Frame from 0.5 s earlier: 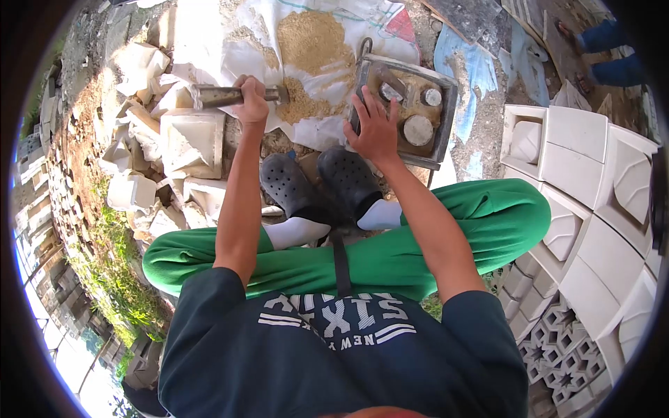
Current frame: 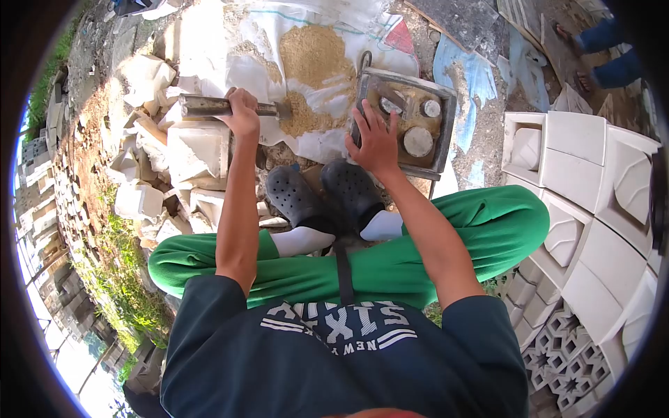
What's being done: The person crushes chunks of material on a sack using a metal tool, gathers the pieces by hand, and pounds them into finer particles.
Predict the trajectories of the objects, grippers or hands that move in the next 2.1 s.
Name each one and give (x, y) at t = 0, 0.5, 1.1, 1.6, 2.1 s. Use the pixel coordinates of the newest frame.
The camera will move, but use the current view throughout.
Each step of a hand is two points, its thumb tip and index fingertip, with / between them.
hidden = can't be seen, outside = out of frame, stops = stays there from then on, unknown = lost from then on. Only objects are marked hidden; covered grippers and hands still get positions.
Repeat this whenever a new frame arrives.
metal pounding tool: (230, 108) (227, 106) (243, 108) (231, 109) (235, 91)
left hand: (240, 90)/(240, 105) (245, 90)/(242, 109) (253, 88)/(253, 105) (244, 92)/(242, 109) (246, 76)/(249, 89)

